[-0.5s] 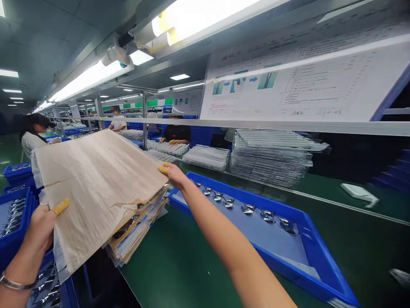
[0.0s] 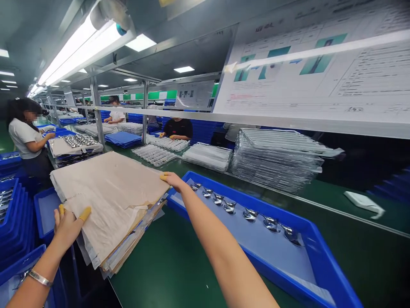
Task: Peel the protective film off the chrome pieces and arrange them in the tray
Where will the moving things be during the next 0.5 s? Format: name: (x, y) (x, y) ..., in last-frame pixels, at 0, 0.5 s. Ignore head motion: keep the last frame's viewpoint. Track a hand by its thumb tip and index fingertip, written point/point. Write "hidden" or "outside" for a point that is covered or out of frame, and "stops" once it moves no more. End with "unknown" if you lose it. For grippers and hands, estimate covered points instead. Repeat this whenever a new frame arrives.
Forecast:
left hand: (84, 208)/(77, 201) (72, 205)/(52, 195)
right hand: (157, 174)/(156, 175) (170, 179)/(170, 177)

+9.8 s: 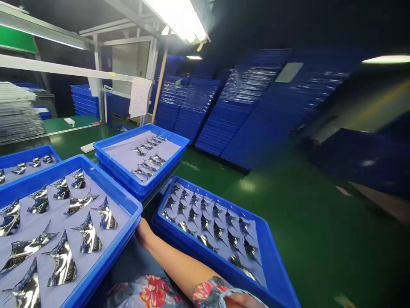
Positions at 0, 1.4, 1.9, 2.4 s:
blue tray of chrome pieces: (58, 235) (22, 251) stops
right hand: (128, 209)/(123, 214) (75, 175)/(78, 171) (76, 175)/(79, 171) (74, 180)/(79, 177)

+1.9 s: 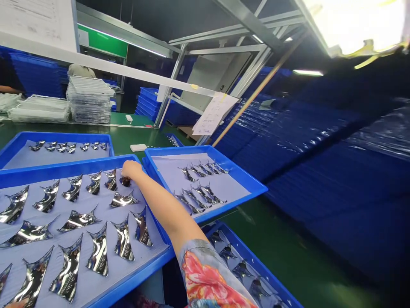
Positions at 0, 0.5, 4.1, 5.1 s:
curved chrome piece: (126, 181) (126, 180) (76, 220) (75, 220)
right hand: (121, 174)/(125, 170) (119, 178)/(123, 177) (75, 224)/(87, 228) (80, 205)/(91, 213)

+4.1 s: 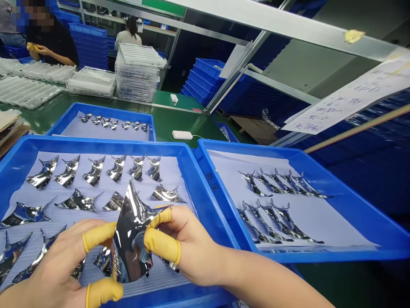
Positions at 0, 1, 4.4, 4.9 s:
curved chrome piece: (133, 235) (131, 232) hidden (177, 169)
curved chrome piece: (154, 169) (154, 169) (155, 168) (133, 243)
left hand: (119, 285)/(119, 232) (99, 285)/(109, 260) unknown
right hand: (135, 247)/(142, 246) (136, 211)/(141, 216) (155, 170)/(157, 172) (139, 257)/(145, 262)

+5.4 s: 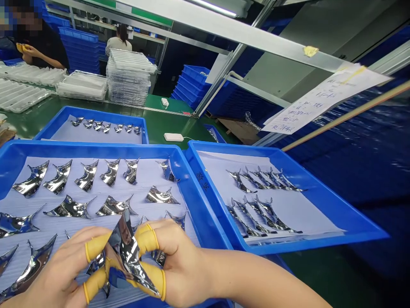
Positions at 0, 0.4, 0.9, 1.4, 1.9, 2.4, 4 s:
curved chrome piece: (127, 255) (125, 253) (129, 265) (126, 259) (124, 244) (136, 234) (118, 234)
right hand: (119, 285)/(135, 277) (120, 276)/(127, 267) (141, 249)/(140, 247) (139, 256)/(130, 244) (126, 267)/(129, 263) (150, 223)/(148, 227) (125, 216)/(130, 223)

